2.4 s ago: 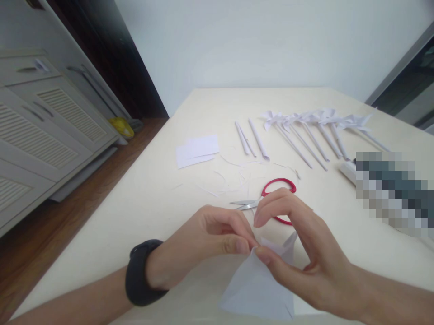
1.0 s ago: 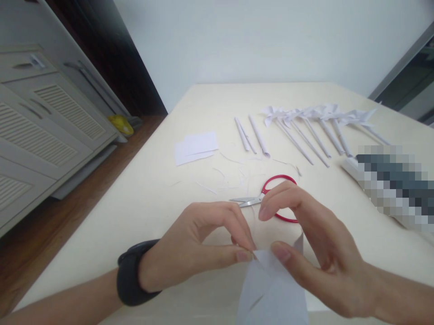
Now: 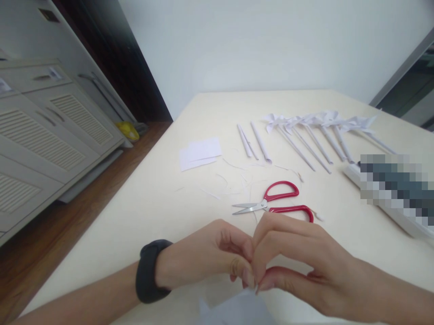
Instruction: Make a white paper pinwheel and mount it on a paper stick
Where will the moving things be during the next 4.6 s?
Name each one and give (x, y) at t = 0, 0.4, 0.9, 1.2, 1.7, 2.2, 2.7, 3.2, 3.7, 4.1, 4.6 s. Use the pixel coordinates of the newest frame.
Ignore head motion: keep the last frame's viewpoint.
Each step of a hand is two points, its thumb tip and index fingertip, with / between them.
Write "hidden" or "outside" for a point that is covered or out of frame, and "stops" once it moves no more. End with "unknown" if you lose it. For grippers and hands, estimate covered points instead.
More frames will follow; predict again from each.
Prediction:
white paper square with diagonal slits: (237, 311) (252, 297) (264, 293) (262, 297) (250, 295) (249, 293) (252, 293) (249, 289) (245, 281) (243, 280) (230, 255)
left hand: (259, 280)/(258, 284) (260, 248)/(254, 250) (258, 243)/(252, 247) (254, 243)/(253, 243) (249, 243)/(250, 244) (246, 242)/(251, 243) (245, 245)/(251, 248) (246, 245)/(251, 246) (244, 244)/(256, 246) (247, 240)/(261, 246) (233, 213)/(235, 217)
right hand: (263, 278)/(257, 288) (273, 246)/(265, 253) (260, 240)/(263, 241) (263, 241)/(265, 242) (259, 247)/(265, 244) (258, 244)/(264, 242) (258, 246)/(264, 244) (260, 245)/(264, 244) (265, 241)/(265, 243) (266, 243)/(263, 246) (288, 209)/(284, 204)

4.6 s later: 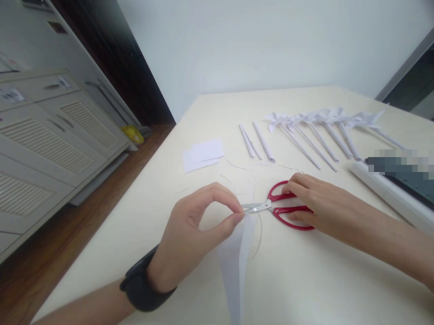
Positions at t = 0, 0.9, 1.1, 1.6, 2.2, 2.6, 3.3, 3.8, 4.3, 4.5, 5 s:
white paper square with diagonal slits: (235, 257) (232, 264) (230, 265) (233, 265) (230, 268) (230, 267) (234, 266) (227, 273) (246, 260) (245, 260) (258, 238)
red-handled scissors: (269, 205) (267, 212) (264, 217) (266, 223) (265, 224) (267, 225) (270, 228) (265, 197) stops
left hand: (237, 215)/(239, 218) (239, 224)/(240, 226) (234, 224)/(237, 224) (235, 228)/(233, 228) (238, 231)/(236, 233) (240, 228)/(235, 231) (242, 226)/(241, 229) (239, 235)/(235, 239) (249, 222)/(247, 215) (252, 226)/(250, 221) (239, 211)/(234, 207)
right hand: (292, 209)/(288, 204) (276, 236)/(277, 214) (277, 242)/(275, 218) (282, 240)/(275, 219) (286, 245)/(278, 221) (281, 244)/(273, 220) (288, 238)/(290, 232) (281, 204)/(274, 195) (275, 210)/(269, 208) (264, 238)/(266, 229) (271, 219)/(273, 223)

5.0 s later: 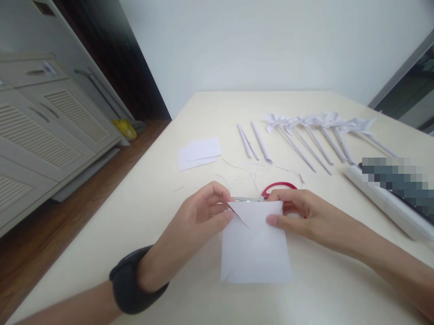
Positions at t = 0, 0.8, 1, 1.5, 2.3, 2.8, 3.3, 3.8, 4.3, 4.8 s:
white paper square with diagonal slits: (255, 239) (258, 247) (257, 260) (257, 277) (263, 285) (262, 288) (258, 282) (257, 283) (252, 269) (253, 271)
left hand: (237, 212)/(231, 207) (239, 220)/(232, 221) (248, 230)/(247, 226) (252, 234)/(253, 240) (256, 240)/(253, 248) (257, 244)/(251, 243) (256, 238)/(253, 244) (254, 240)/(254, 247) (246, 227)/(242, 237) (247, 228)/(244, 237)
right hand: (268, 220)/(271, 224) (270, 208)/(278, 217) (268, 218)/(271, 222) (266, 238)/(260, 237) (274, 243)/(257, 246) (273, 241)/(261, 249) (267, 236)/(262, 239) (262, 237)/(265, 241) (314, 179)/(336, 194) unknown

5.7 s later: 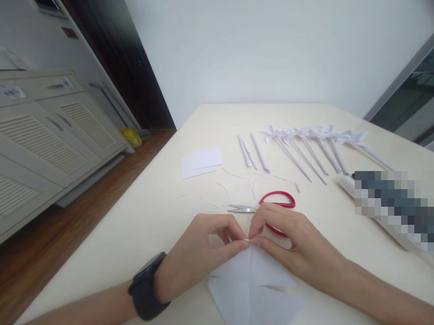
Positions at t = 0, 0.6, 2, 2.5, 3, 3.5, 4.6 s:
white paper square with diagonal slits: (250, 283) (246, 274) (243, 279) (242, 281) (244, 284) (245, 278) (247, 285)
right hand: (259, 239)/(257, 244) (258, 240)/(256, 243) (258, 243)/(258, 246) (251, 242)/(258, 250) (254, 243)/(257, 254) (255, 240)/(254, 246) (255, 245)/(255, 255)

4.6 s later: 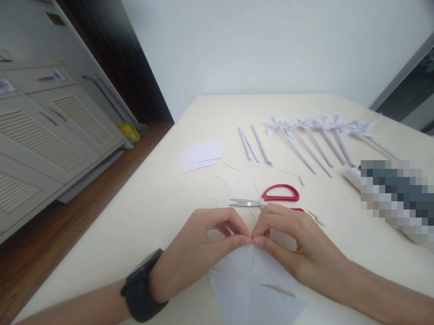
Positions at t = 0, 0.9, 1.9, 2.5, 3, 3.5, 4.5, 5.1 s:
white paper square with diagonal slits: (251, 282) (254, 282) (249, 273) (258, 275) (267, 283) (270, 284) (274, 291) (276, 296)
left hand: (249, 238)/(250, 244) (247, 235)/(250, 242) (253, 231)/(248, 238) (254, 242)/(254, 241) (256, 256)/(250, 250) (255, 248)/(253, 254) (258, 247)/(251, 256) (259, 261)/(253, 266)
right hand: (259, 240)/(258, 250) (260, 240)/(261, 249) (261, 239)/(260, 242) (259, 240)/(259, 241) (263, 250)/(255, 246) (265, 247)/(261, 243) (264, 253)/(260, 246) (259, 264)/(263, 251)

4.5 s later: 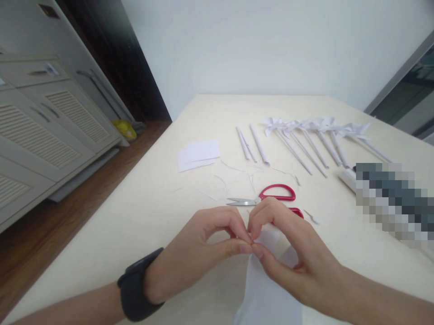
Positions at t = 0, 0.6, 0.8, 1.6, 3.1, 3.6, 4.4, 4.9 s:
white paper square with diagonal slits: (270, 287) (272, 291) (269, 298) (269, 299) (266, 268) (263, 289) (251, 312) (270, 285)
left hand: (255, 244)/(248, 253) (255, 258)/(250, 263) (256, 264)/(251, 271) (256, 268)/(249, 271) (245, 230)/(242, 239) (251, 244)/(248, 250) (256, 259)/(251, 261) (253, 246)/(255, 233)
right hand: (261, 251)/(257, 244) (256, 261)/(260, 248) (260, 274)/(258, 257) (263, 272)/(257, 255) unknown

